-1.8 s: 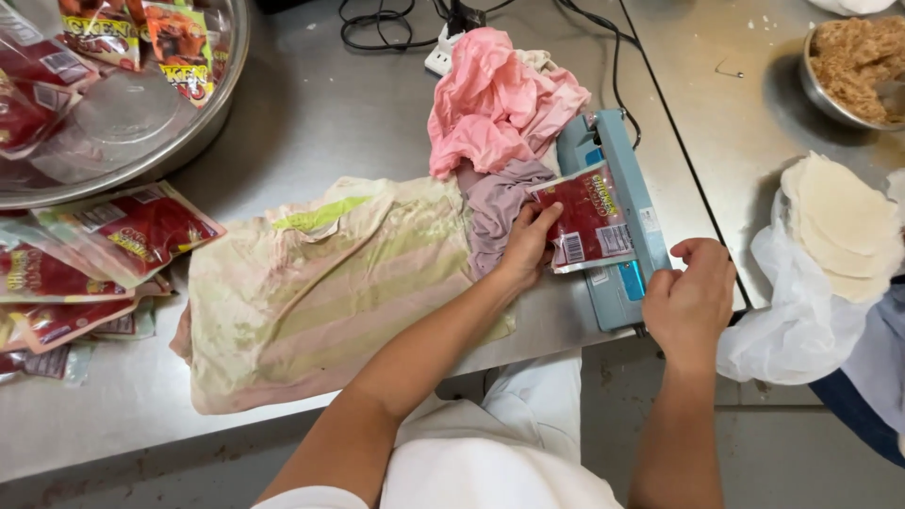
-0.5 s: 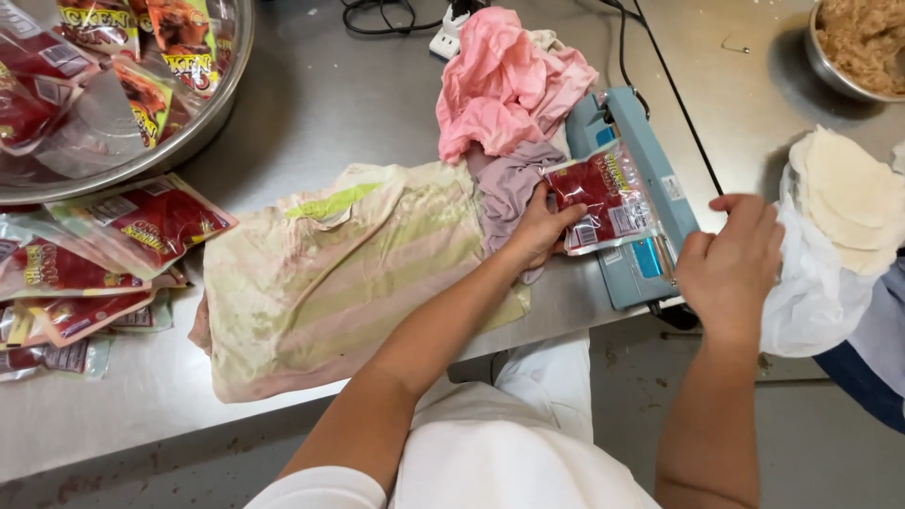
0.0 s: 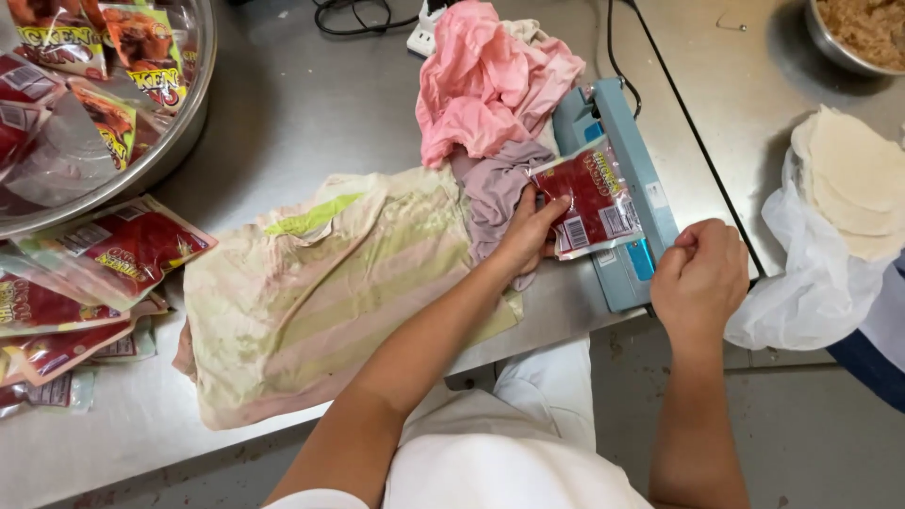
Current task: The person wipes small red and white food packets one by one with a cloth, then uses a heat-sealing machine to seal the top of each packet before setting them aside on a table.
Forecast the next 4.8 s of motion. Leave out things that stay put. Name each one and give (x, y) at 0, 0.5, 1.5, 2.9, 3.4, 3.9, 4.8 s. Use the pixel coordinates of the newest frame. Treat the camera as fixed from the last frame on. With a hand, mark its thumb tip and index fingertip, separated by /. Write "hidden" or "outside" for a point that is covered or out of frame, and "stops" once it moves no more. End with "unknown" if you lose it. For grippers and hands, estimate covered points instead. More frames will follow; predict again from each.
red and white food packet: (587, 201) (591, 197) (424, 276) hidden (422, 270) (425, 267) (423, 255)
lilac wiping cloth: (495, 191) (495, 191) (525, 212) (434, 265) (471, 234) (520, 285) (483, 284)
left hand: (568, 197)/(555, 184) (573, 197)/(557, 183) (370, 305)/(355, 297) (365, 296)/(364, 297) stops
right hand: (691, 256)/(687, 251) (698, 253)/(686, 252) (545, 196)/(541, 174) (387, 299)/(381, 251) (415, 218)/(425, 200) (466, 307)/(458, 285) (409, 332)/(388, 294)

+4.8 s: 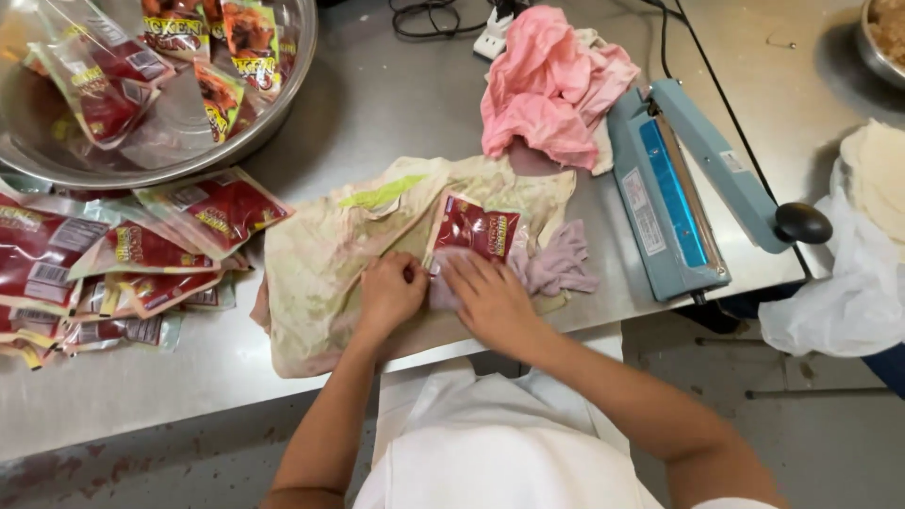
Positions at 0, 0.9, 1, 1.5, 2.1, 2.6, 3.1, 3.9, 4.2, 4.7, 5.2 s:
red and white food packet: (474, 238) (471, 250) (473, 251) (466, 242) (468, 240) (466, 241) (464, 245) (468, 241) (466, 245) (476, 227) (458, 253)
lilac wiping cloth: (530, 266) (595, 256) (595, 258) (595, 259) (586, 272) (586, 270) (591, 265) (580, 271) (589, 259) (526, 262) (536, 244)
left hand: (423, 270)/(416, 275) (413, 258)/(405, 262) (415, 261)/(404, 248) (482, 293)/(482, 281) (486, 276)/(480, 287) (486, 278)/(480, 288) (496, 301)/(486, 296) (488, 313)/(486, 310) (484, 309)/(486, 306) (419, 267)/(413, 263) (409, 265)/(415, 266)
right hand: (458, 306)/(441, 269) (546, 283)/(537, 258) (546, 287)/(538, 259) (526, 278)/(532, 263) (500, 304)/(491, 282) (510, 292)/(500, 268) (523, 271)/(514, 246) (499, 311)/(489, 292) (530, 250)/(518, 233) (432, 274)/(426, 254) (472, 215)/(468, 201)

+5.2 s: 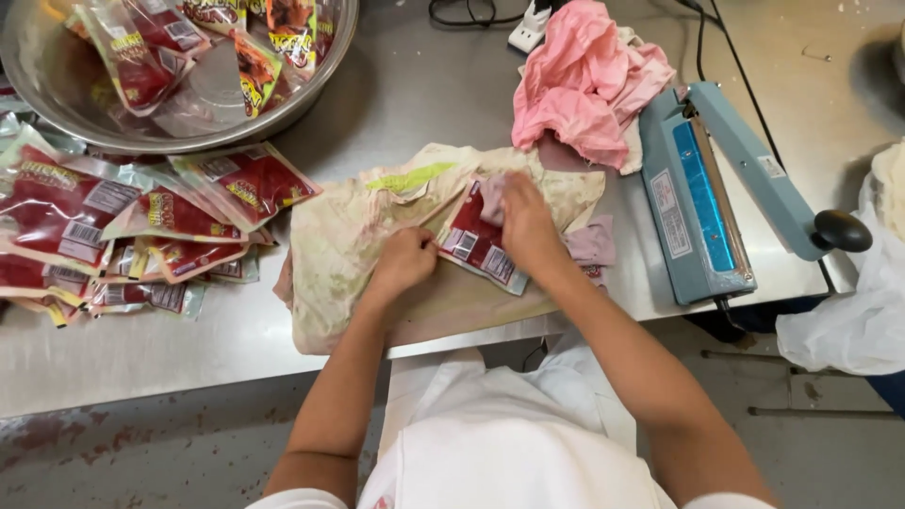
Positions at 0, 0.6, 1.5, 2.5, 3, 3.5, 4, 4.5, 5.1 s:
red and white food packet: (484, 238) (495, 230) (491, 222) (492, 223) (489, 222) (493, 224) (495, 226) (525, 245) (483, 232)
lilac wiping cloth: (566, 233) (589, 255) (616, 259) (611, 271) (609, 276) (610, 279) (612, 231) (622, 236) (622, 236)
left hand: (435, 245)/(439, 247) (441, 246)/(443, 250) (509, 274)/(507, 265) (516, 274)/(508, 276) (509, 272)/(507, 275) (510, 267)/(506, 272) (511, 282)/(508, 271) (511, 261)/(502, 236) (484, 246)/(473, 211)
right hand: (503, 200)/(499, 186) (519, 263)/(515, 235) (566, 273)/(579, 261) (553, 294)/(547, 270) (537, 297)/(518, 267) (535, 302)/(520, 289) (600, 230)/(623, 178) (536, 254)/(530, 255) (593, 280)/(583, 266)

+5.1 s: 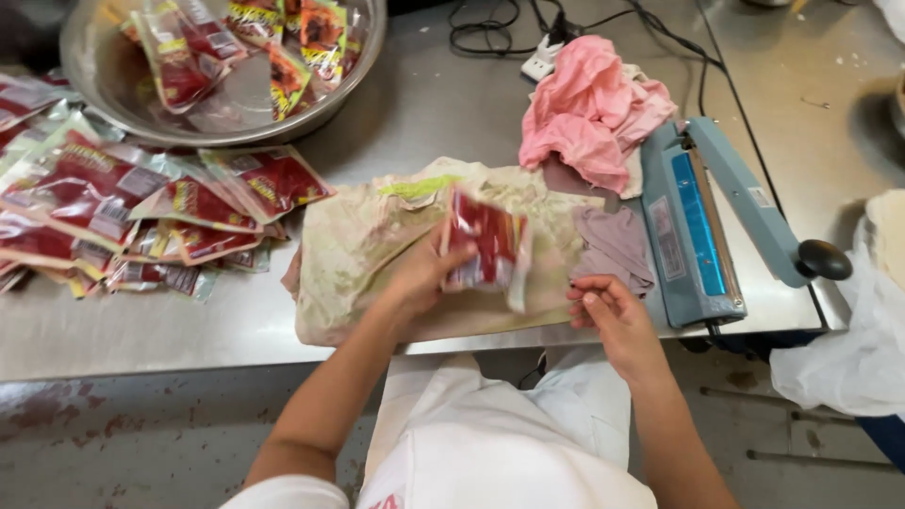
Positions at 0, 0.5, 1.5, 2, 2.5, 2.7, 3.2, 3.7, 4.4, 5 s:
red and white food packet: (486, 245) (368, 138) stops
red and white food packet: (287, 79) (289, 74) (427, 201) (494, 264) (505, 254) (511, 257) (527, 260) (517, 271) (514, 259) (520, 257)
left hand: (486, 255)/(478, 223) (292, 101)/(296, 83) unknown
right hand: (588, 296)/(580, 283) (629, 320)/(620, 305) (634, 309)/(632, 274) (517, 263)/(513, 245) (530, 247)/(528, 250) (543, 252)/(540, 258) (582, 256)/(578, 261) (571, 261)/(568, 269) (817, 274)/(865, 243) (568, 256)/(578, 237)

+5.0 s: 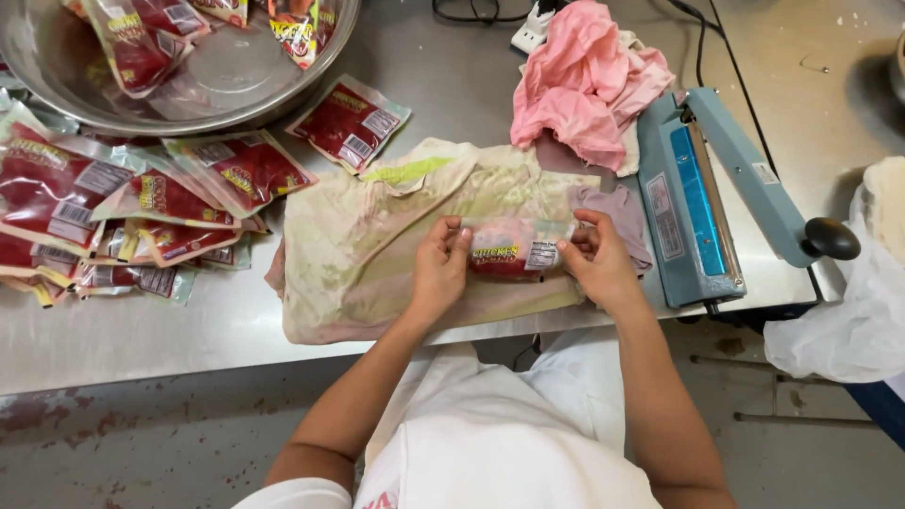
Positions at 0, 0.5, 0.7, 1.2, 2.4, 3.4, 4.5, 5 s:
red and white food packet: (516, 249) (486, 228) (485, 227) (483, 223) (497, 242) (482, 240) (504, 260) (514, 258)
lilac wiping cloth: (622, 226) (622, 226) (622, 226) (622, 226) (622, 226) (530, 221) (549, 269) (585, 191)
left hand: (462, 235)/(466, 229) (439, 210)/(445, 209) (440, 212)/(444, 214) (442, 213)/(448, 214) (441, 225)/(446, 221) (466, 226)/(466, 219) (477, 249)/(478, 254) (475, 248)/(476, 251)
right hand: (565, 246)/(575, 226) (638, 101)/(631, 82) outside outside (542, 225)/(546, 236) (526, 254)/(532, 199) (572, 259)/(570, 245) (546, 256)/(539, 228)

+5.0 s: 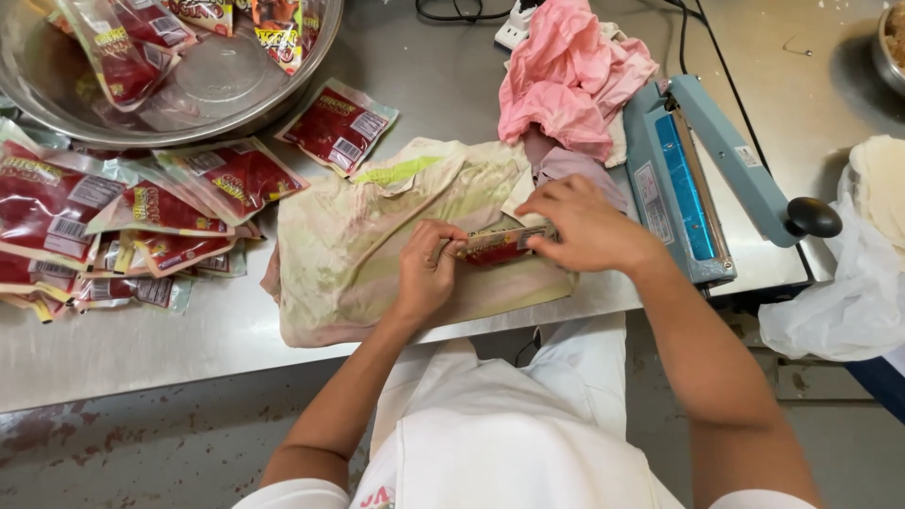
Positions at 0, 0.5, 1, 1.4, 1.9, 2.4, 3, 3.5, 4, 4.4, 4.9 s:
red and white food packet: (502, 245) (494, 246) (505, 234) (495, 222) (494, 218) (492, 218) (493, 217) (487, 234) (515, 253) (648, 287) (658, 192)
left hand: (463, 236)/(464, 239) (460, 230)/(460, 233) (459, 232)/(463, 238) (457, 227)/(460, 232) (455, 222)/(460, 228) (455, 220)/(460, 227) (458, 222)/(462, 228) (467, 233)/(468, 235) (439, 223)/(446, 199) (593, 265)/(609, 259) (645, 197)/(621, 180)
right hand: (533, 240)/(526, 214) (521, 229)/(522, 226) (557, 14)/outside (571, 22)/(554, 37) (580, 18)/(560, 2) outside outside (511, 245)/(511, 236) (551, 239)/(552, 244) (701, 272)/(696, 277) (727, 173)/(720, 176)

